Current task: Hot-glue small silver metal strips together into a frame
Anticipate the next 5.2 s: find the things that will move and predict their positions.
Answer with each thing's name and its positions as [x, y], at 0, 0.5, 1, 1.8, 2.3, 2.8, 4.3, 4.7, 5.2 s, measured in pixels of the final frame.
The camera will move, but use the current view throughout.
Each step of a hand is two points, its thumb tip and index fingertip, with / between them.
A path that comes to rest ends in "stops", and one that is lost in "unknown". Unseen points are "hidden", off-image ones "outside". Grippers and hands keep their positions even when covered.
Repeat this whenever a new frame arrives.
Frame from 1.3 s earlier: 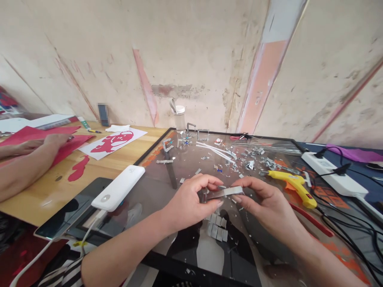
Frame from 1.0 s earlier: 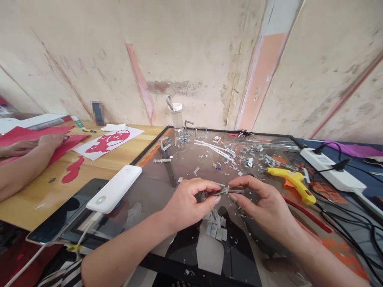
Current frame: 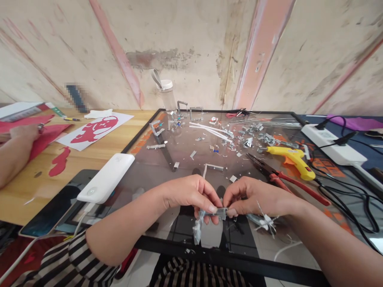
silver metal strip piece with wire: [202, 218] [196, 214] [199, 215] [196, 216] [197, 215] [190, 182] [221, 201] [218, 196] [213, 181]
bent silver metal strip piece: [256, 218] [255, 212] [250, 215] [246, 223] [252, 221] [254, 207] [268, 205] [257, 200] [252, 202]
left hand: [218, 213]/[221, 212] [214, 207]/[220, 208] [221, 208]/[217, 205] [219, 204]/[219, 205] [219, 205]/[220, 208] [200, 160]/[203, 168] [232, 182]/[240, 177] [212, 185]/[223, 193] [217, 186]/[219, 183]
right hand: [230, 215]/[226, 215] [230, 209]/[227, 209] [223, 205]/[225, 199] [227, 203]/[229, 204] [225, 209]/[228, 209] [226, 194]/[229, 195] [256, 195]/[248, 197] [248, 191]/[244, 193] [244, 192]/[236, 194]

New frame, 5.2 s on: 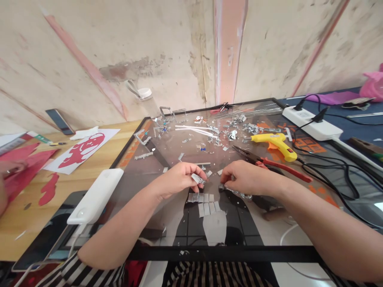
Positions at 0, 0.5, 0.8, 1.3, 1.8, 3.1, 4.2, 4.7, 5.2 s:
silver metal strip piece with wire: [198, 180] [203, 181] [209, 179] [209, 169] [207, 174] [205, 177] [195, 176] [197, 180] [198, 180]
bent silver metal strip piece: [239, 193] [237, 191] [235, 194] [228, 200] [223, 184] [216, 174] [213, 178] stops
left hand: [202, 184]/[205, 181] [205, 189]/[211, 188] [205, 188]/[212, 188] [204, 178]/[215, 164] [202, 197]/[205, 181] [204, 183]/[206, 182] [193, 178]/[194, 180] [195, 184]/[196, 185] [194, 184]/[196, 184]
right hand: [230, 185]/[224, 188] [228, 184]/[222, 188] [225, 186]/[222, 190] [225, 187]/[218, 185] [224, 182]/[218, 177] [220, 171]/[218, 168] [217, 173]/[222, 168] [212, 179]/[216, 174] [213, 182]/[213, 180]

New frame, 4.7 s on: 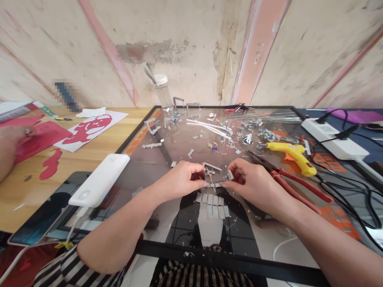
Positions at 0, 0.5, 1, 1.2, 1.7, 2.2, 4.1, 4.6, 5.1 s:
yellow hot glue gun: [294, 151] [294, 151] [294, 151] [294, 151] [294, 151] [294, 151] [292, 150] [299, 137] [270, 142]
right hand: [226, 182]/[231, 177] [226, 185]/[226, 183] [227, 186]/[224, 183] [227, 186]/[224, 183] [228, 186]/[223, 183] [227, 186]/[224, 184] [303, 167]/[306, 160] [297, 160]/[298, 156] [264, 165]/[266, 171]

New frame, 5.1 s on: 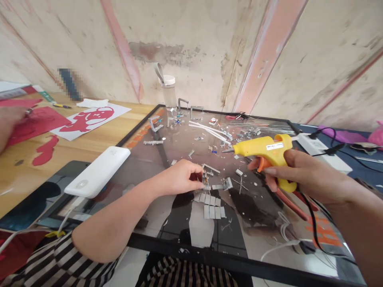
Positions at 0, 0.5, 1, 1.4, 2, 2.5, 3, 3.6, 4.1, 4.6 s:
yellow hot glue gun: [269, 149] [245, 165] [231, 167] [230, 167] [230, 168] [230, 166] [229, 167] [231, 163] [268, 146] [293, 152]
right hand: [263, 169]/[264, 176] [249, 178]/[255, 179] [238, 178]/[241, 177] [238, 178]/[241, 178] [238, 178]/[239, 178] [240, 178]/[242, 178] [238, 177]/[241, 177] [239, 176]/[243, 175] [268, 159]/[261, 156] [293, 147]/[293, 160]

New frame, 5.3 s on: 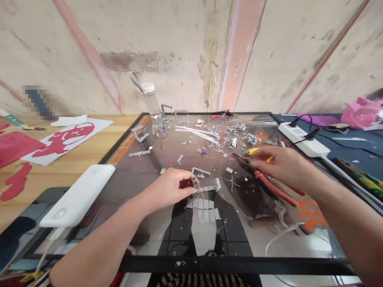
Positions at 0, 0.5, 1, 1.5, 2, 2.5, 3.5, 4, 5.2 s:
right hand: [255, 164]/[254, 161] [218, 192]/[214, 185] [219, 189]/[215, 189] [218, 190]/[214, 189] [219, 191]/[215, 191] [219, 193]/[211, 186] [217, 191]/[216, 193] stops

